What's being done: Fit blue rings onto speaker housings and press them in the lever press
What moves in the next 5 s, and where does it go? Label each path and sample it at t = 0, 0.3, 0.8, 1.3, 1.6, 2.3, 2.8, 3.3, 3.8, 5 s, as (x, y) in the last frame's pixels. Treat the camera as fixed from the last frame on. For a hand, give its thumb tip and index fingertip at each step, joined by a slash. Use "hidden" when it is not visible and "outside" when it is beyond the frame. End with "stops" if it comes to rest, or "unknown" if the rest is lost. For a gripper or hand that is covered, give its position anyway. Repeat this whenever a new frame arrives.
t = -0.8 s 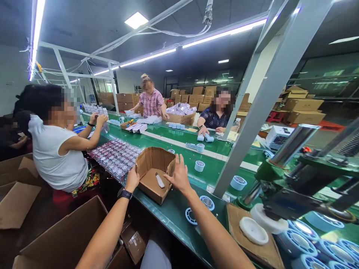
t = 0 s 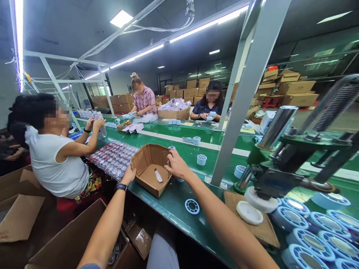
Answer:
blue speaker housing: hidden hidden hidden hidden hidden hidden (304, 267) (304, 267) hidden (177, 186)
blue speaker housing: hidden hidden hidden hidden hidden hidden outside outside (339, 260) (204, 207)
left hand: (137, 166)/(136, 163) (138, 163)/(136, 162) (135, 158)/(128, 146) (141, 162)/(143, 146) (143, 159)/(143, 145) (162, 176)/(161, 182) (192, 211)/(192, 196) (191, 208)/(189, 196) (337, 263)/outside (181, 192)/(177, 178)
right hand: (165, 166)/(167, 161) (165, 164)/(166, 158) (160, 164)/(161, 156) (168, 161)/(167, 161) (162, 160)/(161, 156) (206, 205)/(200, 202) (206, 210)/(200, 206) outside (325, 252)/(347, 248) (205, 215)/(203, 205)

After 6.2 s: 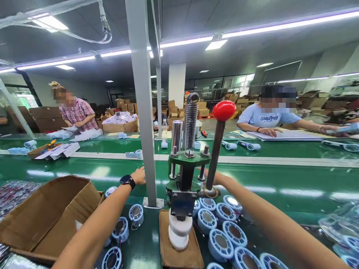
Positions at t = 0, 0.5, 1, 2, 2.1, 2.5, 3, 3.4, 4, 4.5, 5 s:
shallow cardboard tray: (59, 243) (59, 243) (59, 243) (59, 243) (59, 243) (59, 243) (62, 232) (62, 229) (58, 242) (59, 239) (60, 239)
creased cardboard strip: (56, 198) (56, 198) (56, 198) (56, 198) (56, 198) (56, 198) (56, 198) (56, 198) (45, 204) (57, 199) (61, 197)
flat blue slotted ring: (112, 259) (112, 259) (111, 265) outside outside outside stops
blue speaker housing: hidden (136, 192) (132, 236) (126, 226) stops

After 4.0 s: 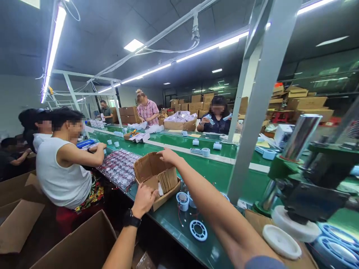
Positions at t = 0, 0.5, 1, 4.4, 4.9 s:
left hand: (156, 188)/(156, 195) (163, 190)/(163, 198) (164, 188)/(164, 196) unknown
right hand: (159, 159)/(159, 154) (163, 164)/(164, 159) (166, 164)/(166, 158) (210, 240)/(204, 233) (184, 201)/(183, 185)

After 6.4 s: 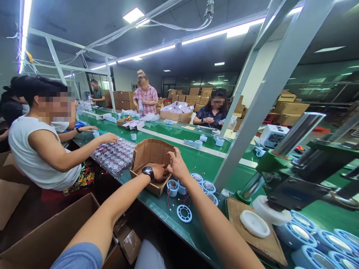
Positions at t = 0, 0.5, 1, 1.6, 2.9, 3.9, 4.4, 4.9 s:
shallow cardboard tray: (150, 178) (150, 178) (150, 178) (150, 178) (150, 178) (153, 167) (156, 170) (156, 170)
creased cardboard strip: (153, 152) (154, 150) (155, 148) (155, 149) (152, 150) (151, 128) (97, 183) (108, 228)
left hand: (166, 179)/(166, 176) (166, 177)/(164, 172) (156, 154)/(154, 155) (144, 153)/(146, 139) (141, 148)/(142, 138) (132, 123)/(134, 121) (93, 205)/(90, 201) (98, 256)/(92, 253)
right hand: (171, 165)/(167, 154) (177, 174)/(174, 165) (177, 179)/(175, 167) (161, 161)/(164, 155) (164, 162)/(167, 149) (153, 181)/(150, 180) (141, 217)/(133, 210) unknown

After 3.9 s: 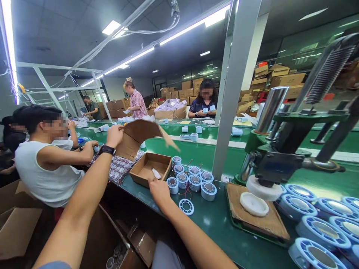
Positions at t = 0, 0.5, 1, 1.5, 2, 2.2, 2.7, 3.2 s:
creased cardboard strip: (141, 132) (99, 194) (117, 237) outside outside outside outside outside
left hand: (123, 131)/(124, 129) (98, 216)/(95, 214) (110, 265)/(106, 264) outside outside outside outside outside
right hand: (152, 183)/(150, 182) (145, 219)/(137, 215) unknown

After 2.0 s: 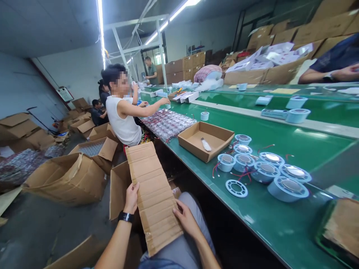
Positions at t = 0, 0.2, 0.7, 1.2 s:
creased cardboard strip: (153, 196) (152, 196) (140, 208) (144, 207)
left hand: (141, 182)/(140, 181) (140, 185)/(140, 183) (132, 185)/(134, 185) (142, 194)/(145, 193)
right hand: (171, 209)/(167, 202) (168, 212)/(166, 207) (156, 231)/(153, 220) (165, 210)/(171, 200)

